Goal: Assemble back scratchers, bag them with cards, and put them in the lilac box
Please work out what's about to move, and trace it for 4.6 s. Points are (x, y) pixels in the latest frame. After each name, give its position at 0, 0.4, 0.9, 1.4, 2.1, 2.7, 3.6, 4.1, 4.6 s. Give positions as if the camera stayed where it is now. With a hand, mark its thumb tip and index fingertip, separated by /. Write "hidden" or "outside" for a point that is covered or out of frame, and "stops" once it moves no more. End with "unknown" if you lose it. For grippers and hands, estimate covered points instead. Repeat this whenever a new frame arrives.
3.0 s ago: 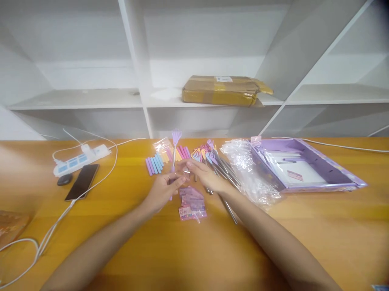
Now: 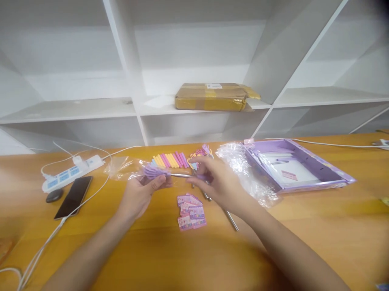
purple back scratcher with handle: (181, 175) (166, 170) (157, 176) (146, 174) (162, 179) (177, 189) (185, 184) (188, 187) (183, 189)
clear plastic bag: (134, 169) (128, 162) (121, 166) (126, 166) (156, 172) (173, 186) (184, 184) (187, 187) (182, 188)
left hand: (164, 176)/(162, 173) (155, 169)/(153, 167) (179, 187)/(177, 183) (176, 186)/(174, 185) (188, 213)/(184, 214) (198, 225)/(200, 217) (194, 219)/(201, 208) (196, 223)/(203, 210) (196, 209)/(197, 202)
right hand: (188, 178)/(190, 167) (189, 179)/(199, 187) (181, 186)/(182, 189) (183, 195)/(193, 195) (188, 217)/(187, 212) (198, 224)/(195, 218) (194, 229)/(188, 226) (194, 229)/(192, 228) (196, 230)/(195, 229)

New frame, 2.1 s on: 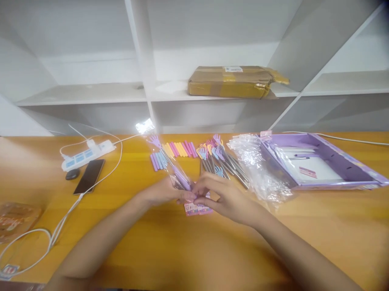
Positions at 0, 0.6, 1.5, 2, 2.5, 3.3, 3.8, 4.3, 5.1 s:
purple back scratcher with handle: (171, 164) (185, 175) (194, 172) (197, 174) (192, 175) (191, 171) (191, 171) (189, 170) (187, 209)
clear plastic bag: (165, 158) (182, 172) (193, 171) (196, 174) (190, 175) (189, 168) (188, 166) (187, 167) (185, 206)
left hand: (196, 198)/(192, 199) (206, 210)/(207, 203) (201, 204)/(209, 195) (204, 208)/(211, 197) (204, 195)/(205, 189) (213, 224)/(212, 198) (210, 210)/(211, 193) (208, 204)/(208, 201) (187, 246)/(186, 234)
right hand: (196, 202)/(196, 197) (206, 209)/(203, 204) (200, 214)/(196, 210) (200, 214)/(199, 212) (203, 214)/(202, 214) (202, 202)/(207, 205) (206, 201)/(211, 205) (209, 197)/(202, 190) (193, 251)/(187, 242)

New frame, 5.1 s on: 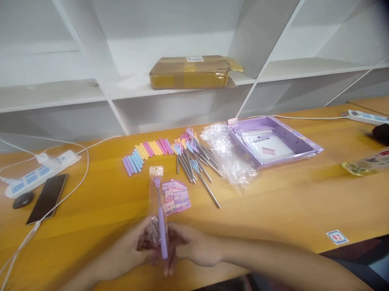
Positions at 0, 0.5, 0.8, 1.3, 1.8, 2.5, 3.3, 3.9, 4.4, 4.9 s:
purple back scratcher with handle: (160, 214) (156, 216) (153, 226) (154, 234) (167, 265) (166, 275) (166, 275) (169, 275) (169, 275) (167, 277)
clear plastic bag: (158, 212) (153, 214) (151, 226) (154, 235) (166, 259) (165, 269) (165, 268) (169, 262) (169, 264) (167, 267)
pink and purple label card: (181, 197) (181, 197) (181, 197) (177, 200) (180, 197) (168, 221) (168, 217) (181, 192) (184, 191) (168, 230)
left hand: (162, 255)/(163, 241) (141, 274)/(146, 222) (141, 191)/(132, 173) (143, 186)/(137, 179) (161, 206)/(158, 204) (165, 211)/(159, 222) (163, 214)/(165, 225) (168, 229)/(168, 204) (165, 222)/(169, 201) (163, 214)/(168, 205)

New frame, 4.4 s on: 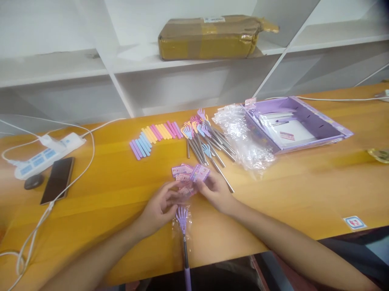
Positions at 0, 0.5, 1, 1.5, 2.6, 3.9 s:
pink and purple label card: (199, 174) (184, 212) (183, 196) (189, 178) (182, 188) (180, 197)
left hand: (179, 205)/(181, 184) (175, 196)/(179, 188) (176, 204)/(175, 186) (177, 205)/(182, 184) (152, 186)/(178, 180) (155, 192)/(179, 178)
right hand: (196, 178)/(189, 172) (194, 207)/(185, 209) (192, 197)/(189, 200) (191, 182)/(201, 187) (192, 190)/(180, 179) (191, 196)/(183, 189)

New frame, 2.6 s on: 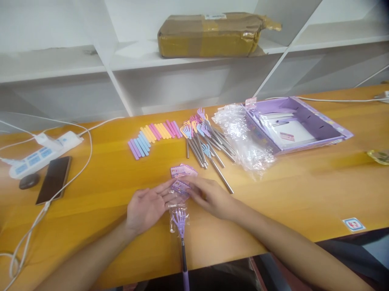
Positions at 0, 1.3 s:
pink and purple label card: (181, 188) (179, 198)
right hand: (191, 191)/(179, 180) (190, 197)/(182, 190)

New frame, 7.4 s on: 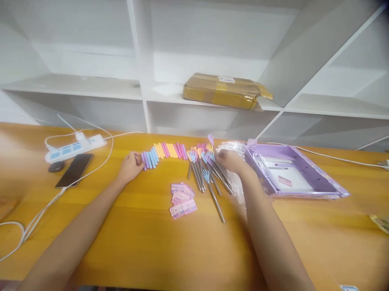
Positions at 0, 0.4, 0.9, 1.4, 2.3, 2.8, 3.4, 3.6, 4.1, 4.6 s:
purple claw on metal rod: (216, 154) (221, 141) (240, 125) (224, 146) (229, 171) (219, 155) (206, 161) (201, 162) (185, 164) (188, 155)
purple handle grip: (143, 162) (143, 162) (136, 159) (157, 153) (163, 176) (153, 166) (141, 162) (138, 162) (131, 161) (139, 154)
left hand: (143, 163)/(139, 157) (141, 159)/(134, 153) (139, 163)/(136, 157) (149, 158)/(157, 157) (162, 182)/(175, 175) (154, 168)/(163, 168) (148, 167)/(148, 162) (145, 167)/(147, 161) (140, 164)/(143, 161) (135, 161)/(146, 154)
right hand: (217, 158)/(220, 162) (220, 146)/(225, 153) (232, 136)/(236, 144) (233, 134)/(224, 145) (219, 159)/(217, 170) (259, 168)/(223, 132) (229, 152)/(224, 156) (222, 151)/(218, 157) (201, 168)/(201, 158) (213, 157)/(205, 153)

